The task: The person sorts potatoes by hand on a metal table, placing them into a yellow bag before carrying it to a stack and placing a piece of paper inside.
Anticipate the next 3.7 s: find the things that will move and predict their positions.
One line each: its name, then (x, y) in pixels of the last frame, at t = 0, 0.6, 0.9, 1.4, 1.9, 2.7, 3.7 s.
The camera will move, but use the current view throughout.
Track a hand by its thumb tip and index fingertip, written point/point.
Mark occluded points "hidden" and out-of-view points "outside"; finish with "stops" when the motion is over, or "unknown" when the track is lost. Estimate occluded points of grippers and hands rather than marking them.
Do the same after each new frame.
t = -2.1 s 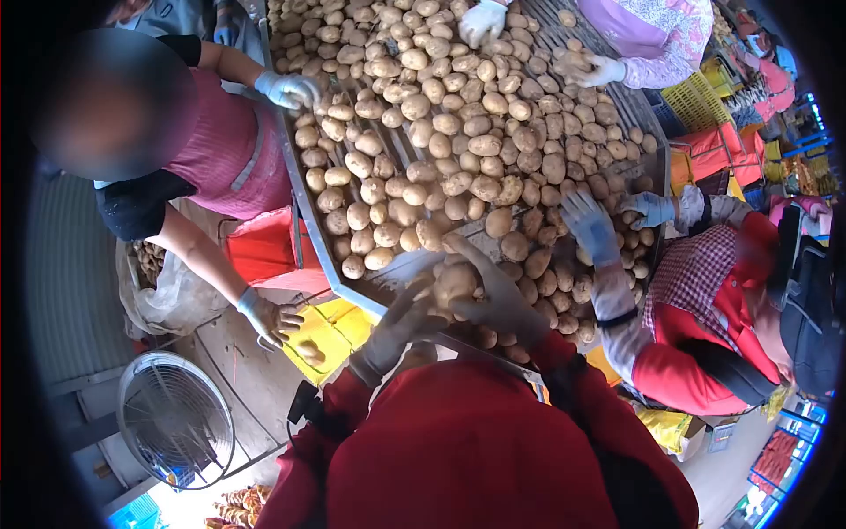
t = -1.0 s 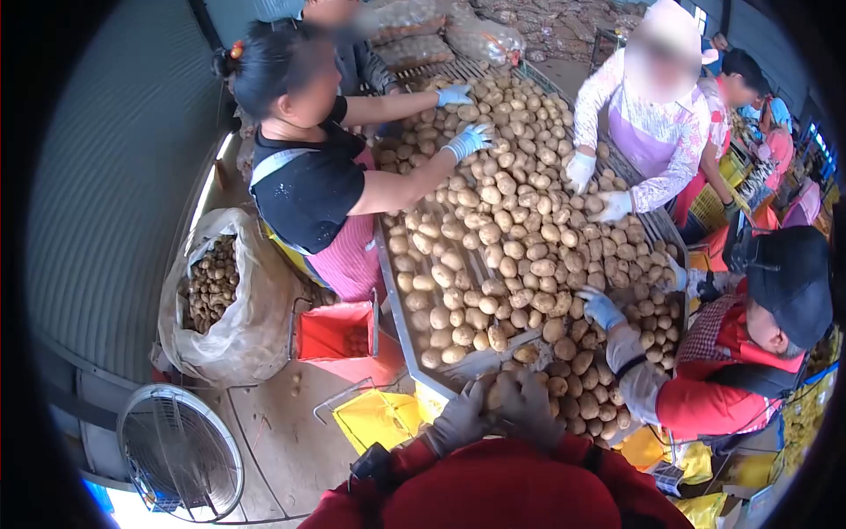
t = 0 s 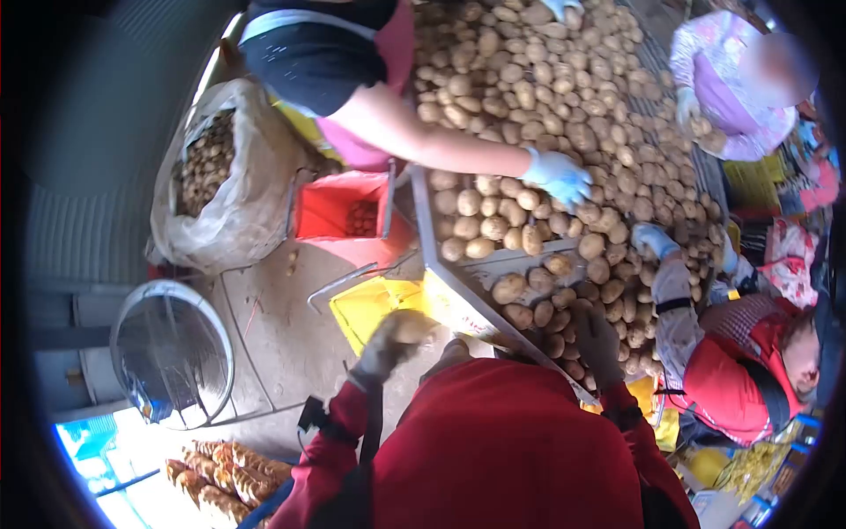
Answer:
tan potato: hidden hidden (599, 252) (586, 275) (541, 285) hidden hidden
left hand: (383, 328)/(405, 315) (575, 279)/(585, 262) (595, 263)/(603, 242) (580, 282)/(582, 265) (533, 290)/(542, 287) (404, 274)/(385, 258) (598, 205)/(611, 182)
right hand: (571, 318)/(573, 309) (574, 351)/(577, 331) (600, 348)/(613, 329) (580, 293)/(591, 267) (533, 319)/(535, 297) (592, 323)/(600, 302) unknown

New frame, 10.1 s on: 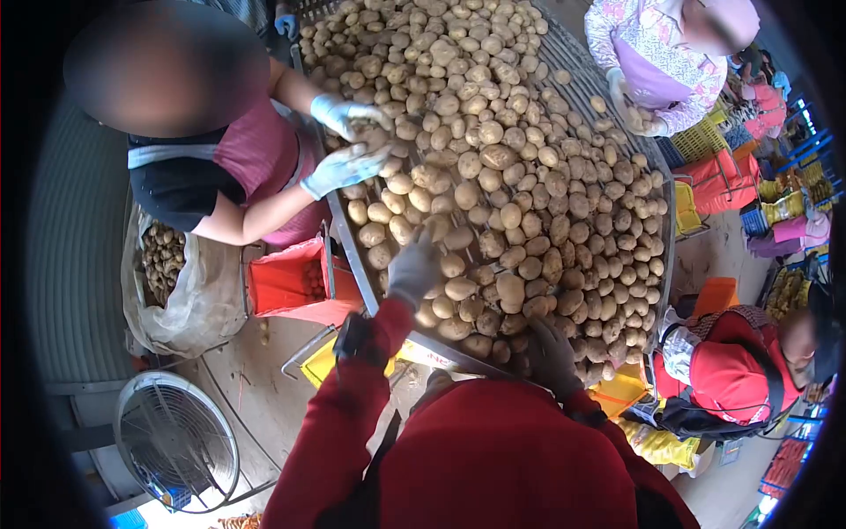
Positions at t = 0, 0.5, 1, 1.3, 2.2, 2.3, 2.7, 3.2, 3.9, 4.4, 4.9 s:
large oblong potato: (510, 292) (452, 287) (430, 341) (422, 357) (419, 379) (417, 383) (336, 376) hidden hidden hidden hidden
left hand: (437, 257)/(434, 232) (436, 278)/(466, 275) (440, 373)/(443, 335) (385, 361)/(427, 356) (407, 409)/(395, 373) (408, 411)/(397, 373) (336, 375)/(342, 374) (462, 339)/(460, 318) (500, 328)/(505, 306) (547, 344)/(525, 332) (462, 324)/(457, 326)
right hand: (532, 342)/(532, 321) (530, 309)/(529, 280) (425, 324)/(416, 308) (433, 313)/(420, 309) (409, 348)/(405, 338) (390, 379)/(383, 361) (483, 368)/(478, 356) (545, 392)/(552, 367) (576, 305)/(578, 288) (573, 321)/(553, 333) (550, 339)/(542, 332)

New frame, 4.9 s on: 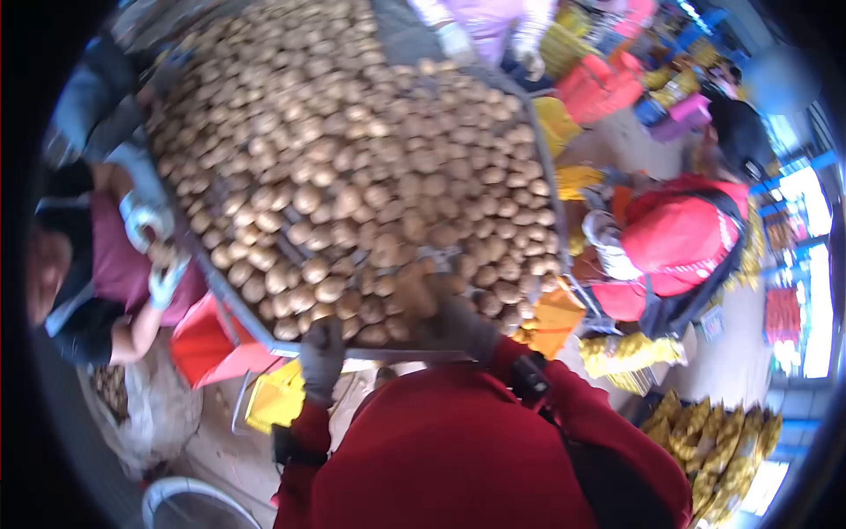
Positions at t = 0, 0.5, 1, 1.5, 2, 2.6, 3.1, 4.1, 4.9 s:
large knobbly potato: (416, 291) (360, 336) (282, 421) hidden hidden hidden hidden hidden hidden
left hand: (336, 325)/(335, 329) (341, 346)/(334, 340) (286, 416)/(278, 416) (366, 335)/(368, 321) (379, 316)/(381, 316) (381, 318)/(382, 315) (379, 320)/(379, 318) (378, 320)/(392, 314) (367, 313)/(357, 282)
right hand: (415, 310)/(407, 304) (361, 363)/(348, 327) (380, 362)/(370, 357) (434, 341)/(427, 315) (537, 326)/(537, 314) (502, 313)/(515, 284) (484, 322)/(482, 304) (409, 323)/(399, 299) (456, 335)/(447, 315)

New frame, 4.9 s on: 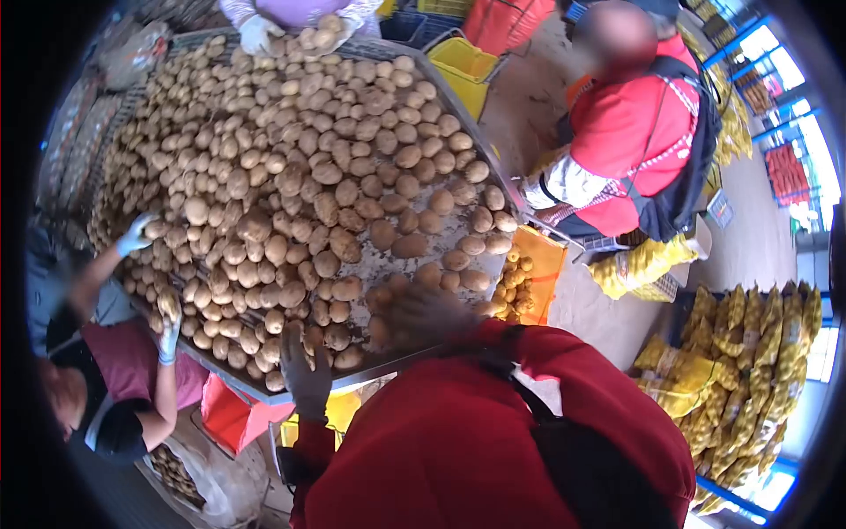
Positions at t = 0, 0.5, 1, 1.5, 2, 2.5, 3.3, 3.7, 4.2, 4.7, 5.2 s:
handful of small potatoes: hidden hidden hidden hidden hidden hidden hidden (330, 432) (324, 427) (330, 438) (314, 447)
left hand: (319, 348)/(297, 325) (356, 325)/(324, 295) (319, 306)/(279, 283) (402, 292)/(383, 256) (330, 372)/(301, 351) (379, 331)/(357, 299) (322, 387)/(331, 374) (314, 428)/(327, 418) (326, 421)/(317, 401) (330, 429)/(304, 405) (284, 444)/(302, 419)
right hand: (412, 338)/(395, 321) (484, 208)/(477, 184) (416, 280)/(403, 249) (412, 350)/(390, 342) (428, 346)/(412, 333) (489, 320)/(480, 308) (378, 331)/(380, 313) (374, 312)/(379, 300) (340, 341)/(341, 326) (309, 415)/(300, 400) (275, 340)/(271, 330)

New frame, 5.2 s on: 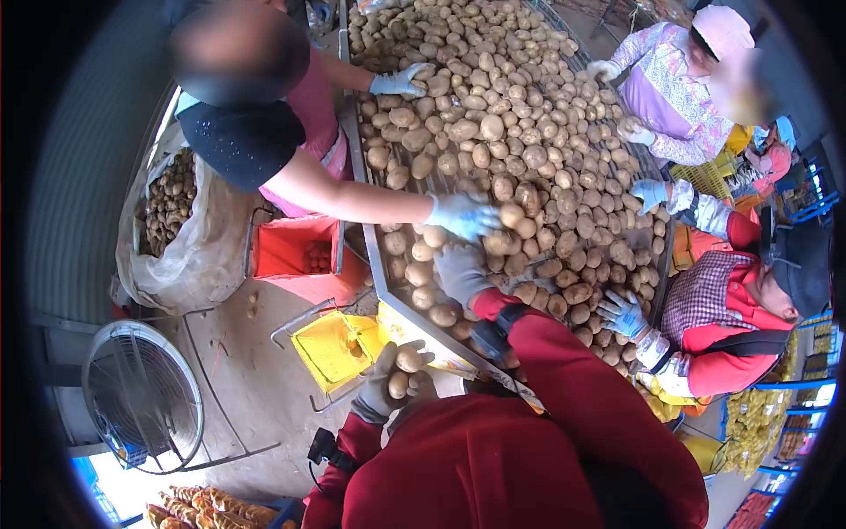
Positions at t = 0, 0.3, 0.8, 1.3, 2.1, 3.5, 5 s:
handful of small potatoes: (404, 373) (389, 368) (409, 363) (428, 344) (355, 279) hidden hidden
left hand: (384, 345)/(419, 344) (371, 347)/(397, 340) (416, 358)/(417, 334) (411, 326)/(429, 316) (343, 268)/(356, 265) (530, 356)/(530, 315) (481, 336)/(485, 314)
right hand: (440, 269)/(445, 259) (465, 275)/(468, 247) (455, 257)/(456, 235) (460, 286)/(459, 271) (507, 347)/(508, 331) (574, 387)/(582, 372) (554, 315)/(563, 304)

